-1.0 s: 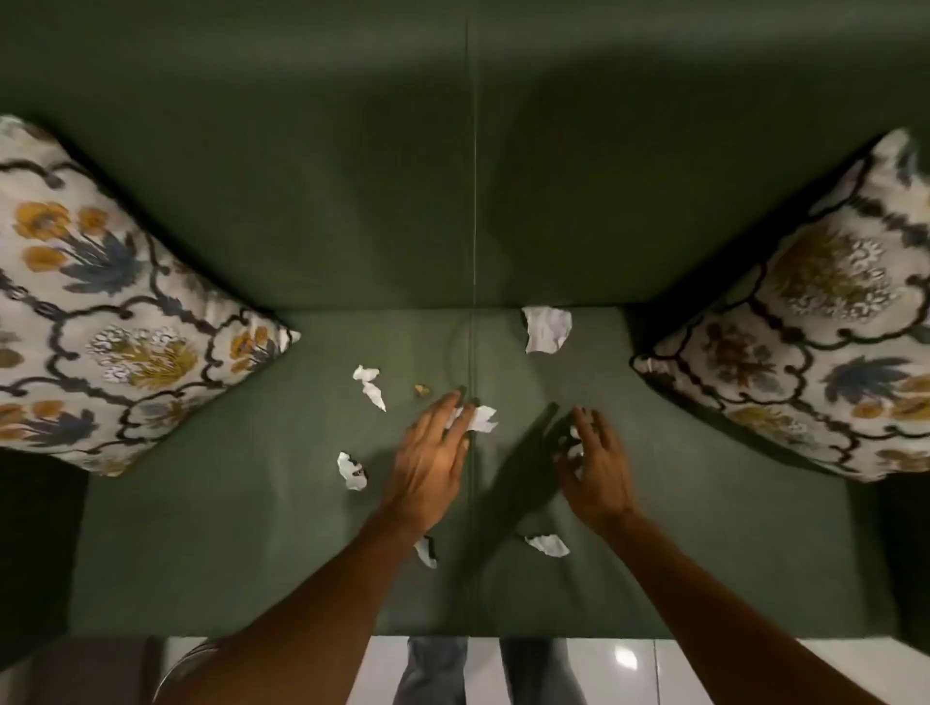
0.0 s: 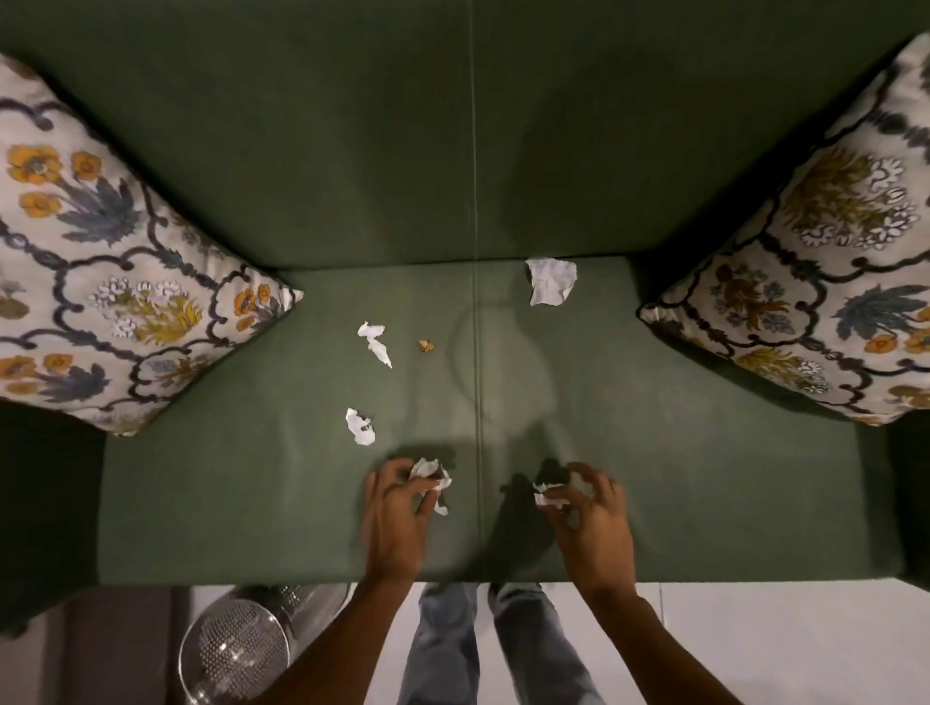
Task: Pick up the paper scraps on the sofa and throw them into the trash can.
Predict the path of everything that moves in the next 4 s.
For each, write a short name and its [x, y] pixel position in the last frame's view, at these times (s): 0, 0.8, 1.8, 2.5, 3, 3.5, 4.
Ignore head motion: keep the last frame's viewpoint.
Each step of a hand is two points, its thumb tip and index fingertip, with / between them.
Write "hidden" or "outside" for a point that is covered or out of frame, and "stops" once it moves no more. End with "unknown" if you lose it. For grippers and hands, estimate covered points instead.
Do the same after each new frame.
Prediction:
crumpled white paper scrap: [427, 471] [376, 579] hidden hidden hidden hidden hidden
small white paper scrap: [440, 506] [371, 596] hidden hidden hidden hidden hidden
crumpled white paper scrap: [549, 497] [416, 563] hidden hidden hidden hidden hidden
torn white paper scrap: [360, 426] [360, 426] [360, 426] [360, 426] [360, 426] [363, 423] [387, 360]
left hand: [435, 493]/[435, 483] [365, 580]/[365, 572] [199, 702]/[192, 680] [200, 632]/[184, 615] [362, 478]/[347, 455] [368, 450]/[366, 416] [366, 371]/[369, 373]
right hand: [542, 511]/[545, 499] [408, 561]/[415, 565] [243, 681]/[226, 646] [252, 629]/[244, 594] [397, 446]/[402, 420] [422, 362]/[407, 336] [448, 337]/[461, 333]

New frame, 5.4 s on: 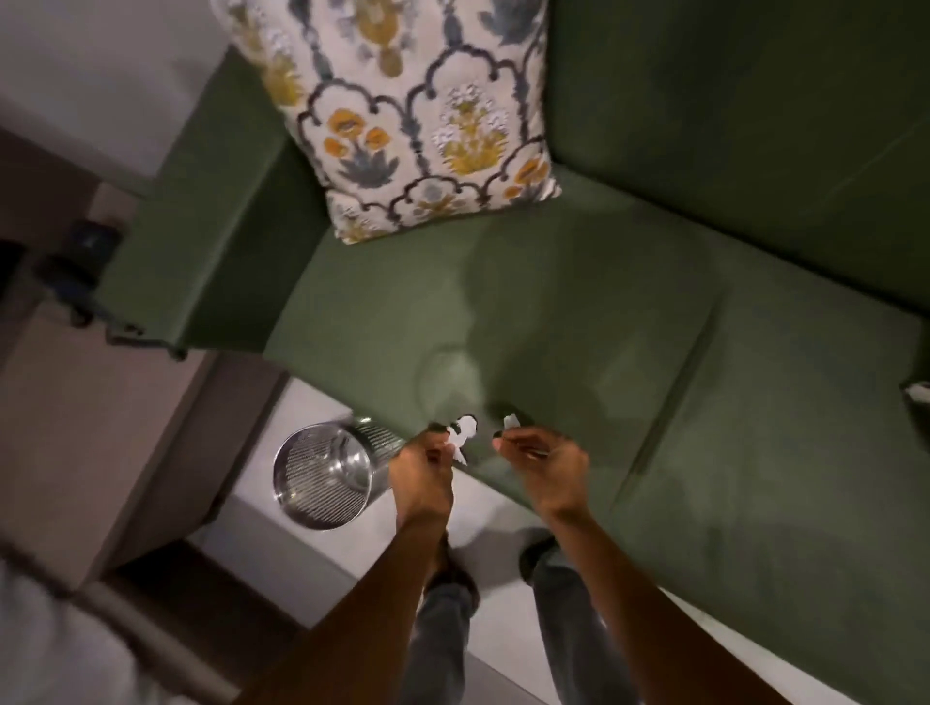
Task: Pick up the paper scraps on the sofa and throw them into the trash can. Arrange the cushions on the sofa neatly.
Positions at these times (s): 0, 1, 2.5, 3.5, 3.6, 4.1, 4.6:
large white paper piece: [511, 424] [322, 472] hidden hidden hidden hidden hidden
floral patterned cushion: [407, 102] [407, 102] [407, 102] [582, 109] [572, 113] [500, 133] [500, 133]
left hand: [451, 450]/[451, 447] [279, 520]/[281, 502] [389, 226]/[352, 236] [470, 74]/[442, 86] [468, 98]/[436, 107] [702, 266]/[657, 298] outside
right hand: [496, 447]/[503, 445] [314, 511]/[322, 487] [466, 268]/[522, 250] [587, 169]/[645, 164] [590, 173]/[649, 171] [786, 308]/[845, 321] outside

